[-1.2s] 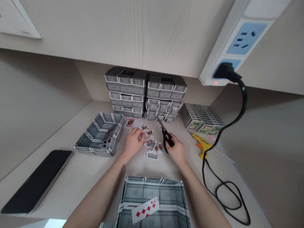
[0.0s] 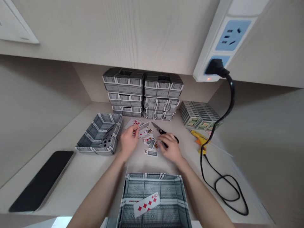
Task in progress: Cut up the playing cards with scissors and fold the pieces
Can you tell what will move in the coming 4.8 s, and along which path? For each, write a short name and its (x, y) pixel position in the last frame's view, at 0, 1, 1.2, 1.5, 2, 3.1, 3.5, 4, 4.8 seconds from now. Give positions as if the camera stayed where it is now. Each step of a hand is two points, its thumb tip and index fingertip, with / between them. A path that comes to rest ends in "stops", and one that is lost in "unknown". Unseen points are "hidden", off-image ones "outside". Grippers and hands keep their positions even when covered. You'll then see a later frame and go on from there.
red diamond face card: (142, 127) (156, 138) (160, 137) (161, 138) (154, 137) (154, 140) stops
left hand: (138, 131)/(139, 127) (156, 142)/(156, 136) (158, 145)/(155, 132) (158, 146)/(157, 138) (155, 139)/(153, 136) (155, 140)/(155, 140) (154, 140)/(155, 141) stops
right hand: (160, 144)/(157, 139) (155, 144)/(160, 131) (158, 142)/(160, 132) (159, 141)/(160, 136) (156, 142)/(156, 142) (156, 141)/(157, 143) stops

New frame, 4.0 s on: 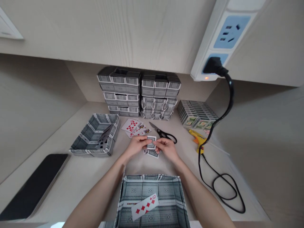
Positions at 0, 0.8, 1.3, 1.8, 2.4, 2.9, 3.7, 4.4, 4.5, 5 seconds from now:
red diamond face card: (152, 142) (152, 143) (151, 143) (151, 142) (154, 140) (155, 139) (155, 139) (157, 136) (154, 138) (153, 138)
left hand: (152, 141)/(153, 142) (153, 141)/(153, 143) (149, 136)/(148, 144) (149, 136)/(149, 143) (152, 138)/(151, 144) (154, 140)/(152, 147) (153, 140)/(151, 148) (153, 139)/(153, 135) (154, 142)/(153, 133) (153, 140)/(156, 138)
right hand: (154, 142)/(154, 145) (154, 143)/(155, 145) (152, 144)/(154, 146) (153, 143)/(154, 145) (156, 141)/(157, 143) (158, 140)/(159, 141) (158, 140)/(159, 142) (159, 140)/(159, 141) (158, 142)/(157, 143) (155, 143)/(155, 138)

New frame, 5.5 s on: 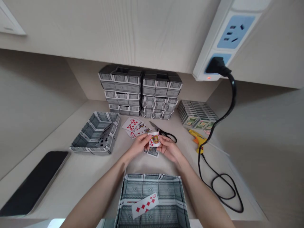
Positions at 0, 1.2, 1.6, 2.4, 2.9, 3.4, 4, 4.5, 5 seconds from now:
black-handled scissors: (162, 132) (163, 135) (165, 133) (161, 143) (158, 145) stops
red diamond face card: (154, 139) (147, 130) (142, 124) (138, 123) (146, 129) stops
left hand: (152, 137)/(152, 141) (146, 132)/(143, 131) (140, 128)/(139, 127) (138, 128)/(136, 126) (146, 131)/(143, 130) (147, 131)/(143, 131) (147, 131)/(143, 131) (147, 131)/(143, 131) (147, 131)/(141, 133)
right hand: (160, 139)/(157, 137) (169, 141)/(170, 136) (166, 136)/(166, 133) (166, 147)/(158, 146) (161, 149)/(154, 149) stops

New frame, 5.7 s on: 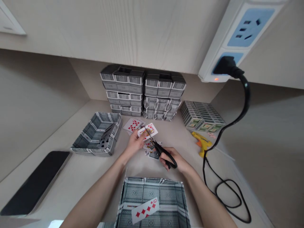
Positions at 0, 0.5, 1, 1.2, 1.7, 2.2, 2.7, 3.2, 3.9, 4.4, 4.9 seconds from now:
black-handled scissors: (159, 148) (158, 149) (159, 148) (158, 148) (158, 147) (158, 148) (158, 148) (164, 140) (164, 138) stops
red diamond face card: (148, 131) (147, 131) (148, 132) (148, 131) (147, 132) (147, 131) (146, 133) (147, 132) (154, 136) (158, 141) (158, 142)
left hand: (149, 133)/(144, 135) (148, 133)/(143, 135) (148, 133)/(144, 135) (146, 131)/(142, 136) (145, 130)/(143, 134) (145, 131)/(142, 135) (144, 130)/(143, 134) (144, 131)/(144, 135) (153, 139)/(152, 138) (156, 148)/(156, 136) (156, 147)/(155, 140)
right hand: (161, 155)/(154, 152) (160, 154)/(154, 154) (159, 154)/(154, 153) (160, 155)/(155, 154) (158, 156)/(156, 156) (157, 156)/(155, 156) (156, 155)/(154, 155) (161, 147)/(162, 140) (165, 145)/(165, 135) (159, 148)/(160, 137) (160, 147)/(160, 141)

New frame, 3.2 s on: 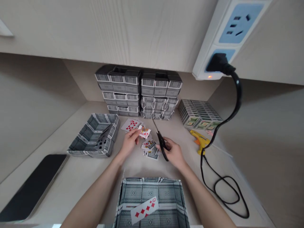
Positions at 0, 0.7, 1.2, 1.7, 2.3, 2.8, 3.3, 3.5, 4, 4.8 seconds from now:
red diamond face card: (145, 132) (152, 136) (156, 141) (155, 141) (156, 143) (154, 143) (154, 145) stops
left hand: (142, 131)/(142, 135) (151, 139)/(150, 138) (154, 148)/(154, 136) (154, 147)/(153, 139) (155, 143)/(152, 143) (156, 146)/(155, 141) (156, 147)/(154, 145) (156, 147)/(154, 145) (156, 148)/(156, 144) (156, 147)/(154, 149)
right hand: (159, 147)/(160, 140) (163, 144)/(163, 134) (157, 147)/(158, 136) (158, 146)/(158, 140) (158, 146)/(158, 144) (159, 145)/(159, 145) (157, 150)/(156, 145) (157, 150)/(156, 146) (159, 147)/(156, 145) (157, 148)/(157, 148)

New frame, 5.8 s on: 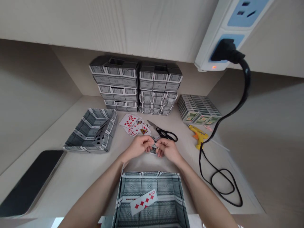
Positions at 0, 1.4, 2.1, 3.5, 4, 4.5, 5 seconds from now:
left hand: (155, 143)/(154, 146) (150, 135)/(149, 142) (153, 138)/(151, 143) (156, 140)/(155, 146) (158, 144)/(154, 151) (157, 141)/(153, 149) (156, 141)/(155, 147)
right hand: (155, 144)/(157, 148) (152, 142)/(152, 148) (154, 140)/(156, 148) (156, 138)/(157, 141) (158, 140)/(159, 143) (160, 138)/(159, 138) (160, 139)/(158, 137)

